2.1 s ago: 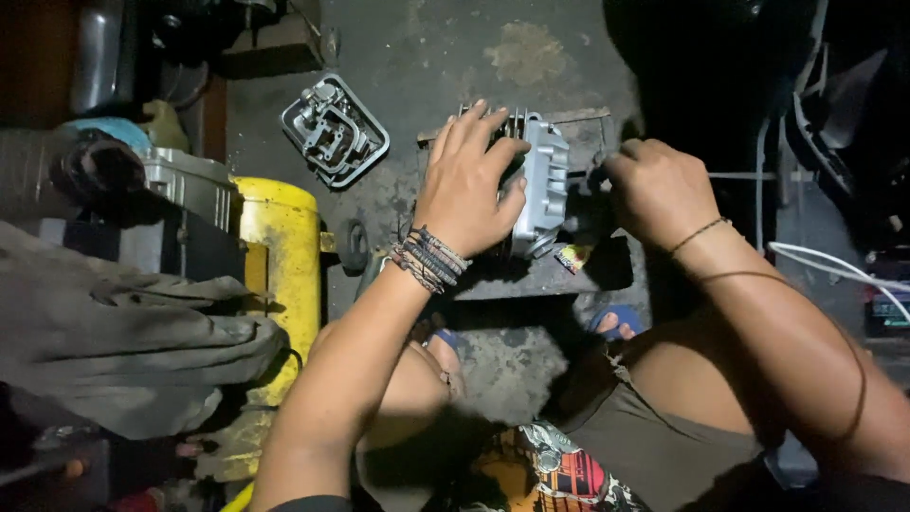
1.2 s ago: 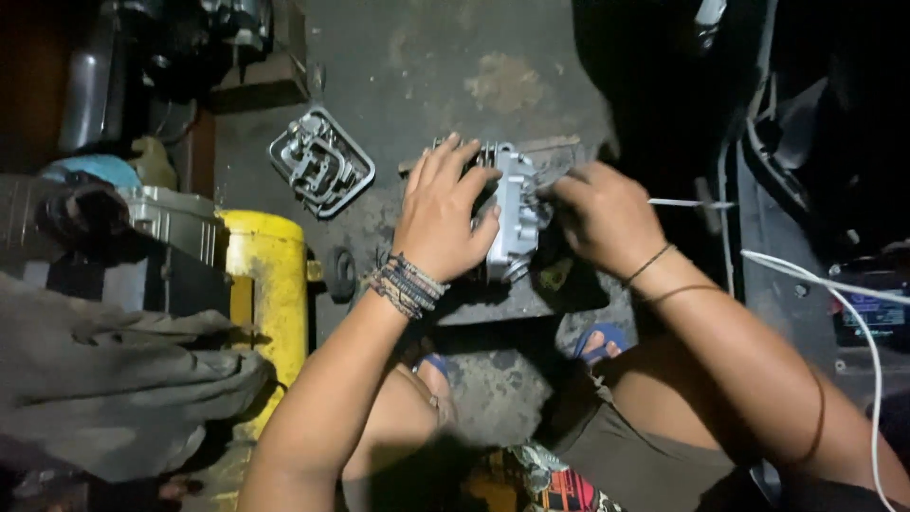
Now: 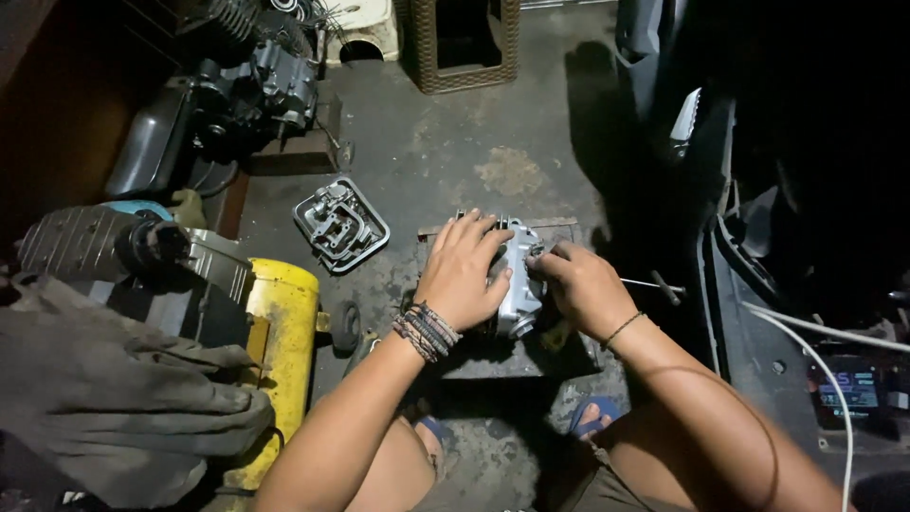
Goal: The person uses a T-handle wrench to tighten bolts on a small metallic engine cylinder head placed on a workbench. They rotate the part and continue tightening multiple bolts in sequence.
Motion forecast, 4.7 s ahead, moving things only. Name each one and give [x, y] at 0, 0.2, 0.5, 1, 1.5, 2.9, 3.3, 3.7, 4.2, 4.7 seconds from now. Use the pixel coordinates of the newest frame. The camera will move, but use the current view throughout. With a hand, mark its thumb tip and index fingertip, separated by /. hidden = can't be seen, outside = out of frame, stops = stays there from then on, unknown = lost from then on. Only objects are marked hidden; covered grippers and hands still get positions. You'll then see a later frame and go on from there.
T-handle wrench: [634, 282] [642, 281] [645, 294] [667, 291] [644, 287] [655, 290] [647, 286] [638, 282] [646, 279] [640, 283]
left hand: [507, 273]/[511, 236] [507, 274]/[511, 237] [507, 275]/[511, 240] [508, 269]/[509, 240] [511, 270]/[512, 243] [508, 271]/[508, 243] [523, 280]/[523, 243] [513, 269]/[509, 264] [518, 277]/[522, 265] [514, 273]/[515, 252]
right hand: [551, 277]/[543, 275] [556, 282]/[547, 275] [552, 282]/[540, 272] [576, 286]/[568, 267] [553, 282]/[545, 273] [570, 275]/[559, 263] [549, 258]/[543, 251] [542, 270]/[534, 266] [553, 282]/[551, 269] [535, 272]/[541, 268]

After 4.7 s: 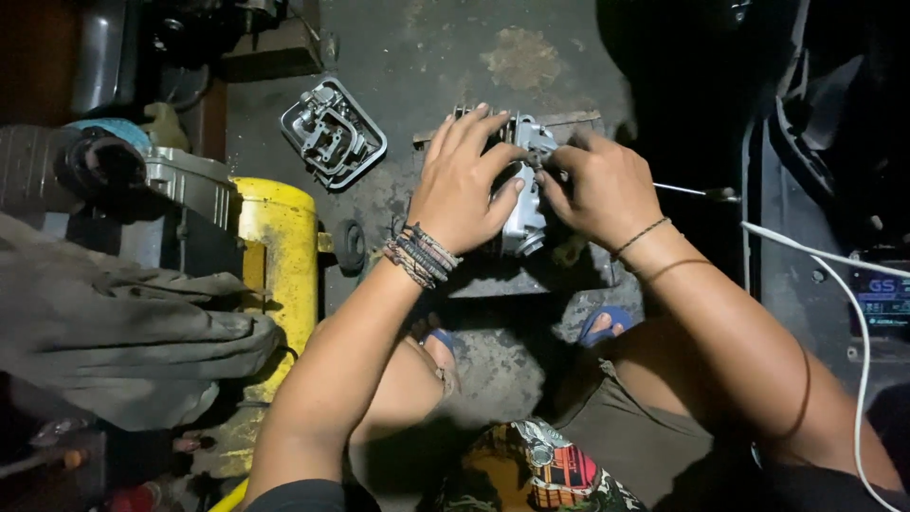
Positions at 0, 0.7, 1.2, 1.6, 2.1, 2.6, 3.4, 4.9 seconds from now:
T-handle wrench: [673, 188] [668, 182] [673, 177] [671, 171] [672, 171] [678, 166] stops
left hand: [521, 181]/[522, 156] [519, 182]/[520, 154] [522, 184]/[517, 154] [521, 182]/[518, 152] [522, 182]/[518, 152] [522, 181]/[518, 150] [521, 185]/[539, 173] [501, 164]/[515, 130]
right hand: [547, 180]/[554, 174] [556, 174]/[552, 162] [567, 168]/[550, 150] [545, 174]/[564, 162] [555, 179]/[553, 163] [562, 180]/[550, 165] [568, 185]/[560, 169] [572, 181]/[558, 171]

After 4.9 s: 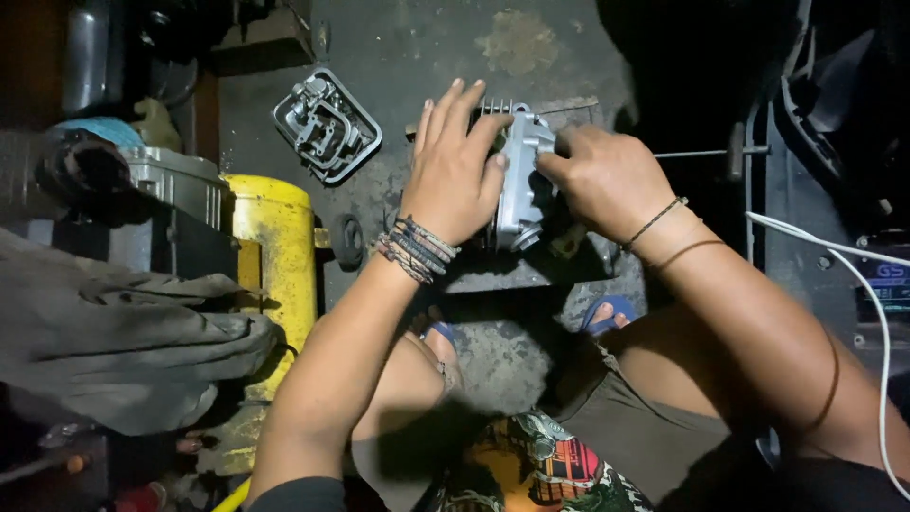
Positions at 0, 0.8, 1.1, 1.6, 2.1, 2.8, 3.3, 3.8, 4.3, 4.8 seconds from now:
T-handle wrench: [682, 154] [684, 164] [695, 182] [684, 171] [672, 193] [718, 176] [680, 172] [708, 183] [686, 174] [670, 177]
left hand: [494, 158]/[508, 121] [504, 164]/[509, 129] [502, 160]/[506, 128] [505, 170]/[509, 138] [508, 171]/[510, 138] stops
right hand: [569, 172]/[555, 162] [557, 166]/[553, 167] [579, 173]/[583, 160] [570, 180]/[558, 165] [554, 184]/[551, 169] [602, 177]/[600, 146] [563, 175]/[555, 168] [582, 180]/[582, 159] [567, 172]/[554, 168] [549, 173]/[549, 165]

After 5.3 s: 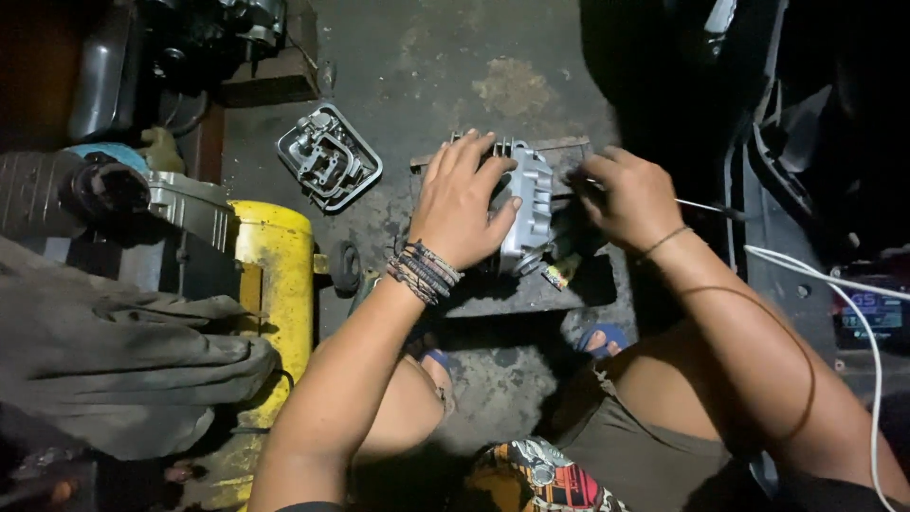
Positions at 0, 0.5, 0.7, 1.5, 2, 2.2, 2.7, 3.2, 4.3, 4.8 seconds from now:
finned silver cylinder head: [512, 205] [513, 202] [515, 204] [510, 192] [501, 194] [502, 195] [498, 195] stops
T-handle wrench: [688, 203] [668, 192] [687, 188] [674, 205] [673, 214] [664, 212] [678, 215] hidden hidden hidden
left hand: [516, 202]/[511, 167] [517, 201]/[512, 165] [515, 199]/[510, 165] [506, 219]/[498, 137] [473, 226]/[492, 143] [477, 225]/[490, 134] [482, 211]/[489, 136] [488, 201]/[486, 138] stops
right hand: [589, 199]/[586, 175] [560, 189]/[550, 178] [582, 205]/[582, 188] [580, 184]/[576, 166] [574, 190]/[574, 177] [568, 195]/[558, 171] [590, 193]/[567, 176] [573, 236]/[586, 220] [559, 273]/[550, 218] [579, 258]/[566, 217]

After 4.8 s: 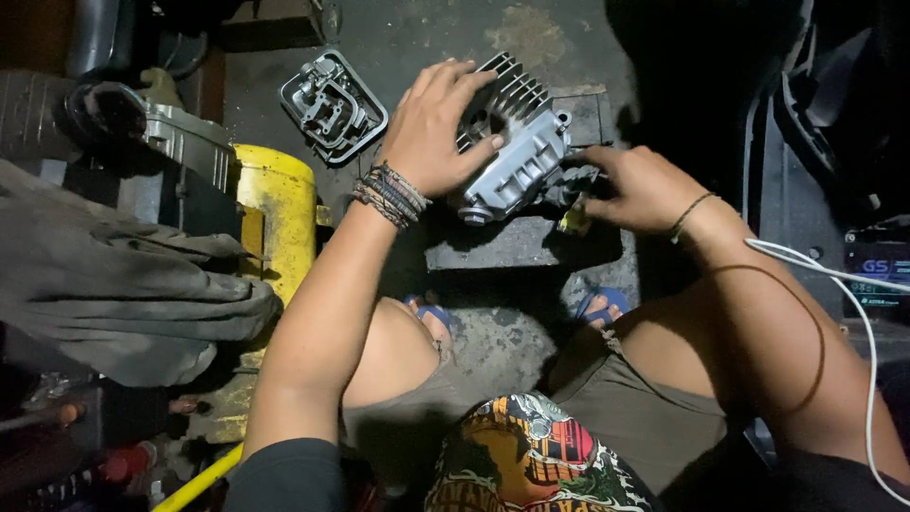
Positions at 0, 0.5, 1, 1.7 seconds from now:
small yellow and white tube: [573, 219] [565, 206] [549, 189] [502, 116]
left hand: [502, 137]/[491, 73] [499, 132]/[494, 75] [551, 210]/[547, 167] [488, 123]/[496, 112]
right hand: [587, 208]/[576, 165] [579, 181]/[576, 181] [562, 159]/[568, 164] [566, 170]/[569, 194]

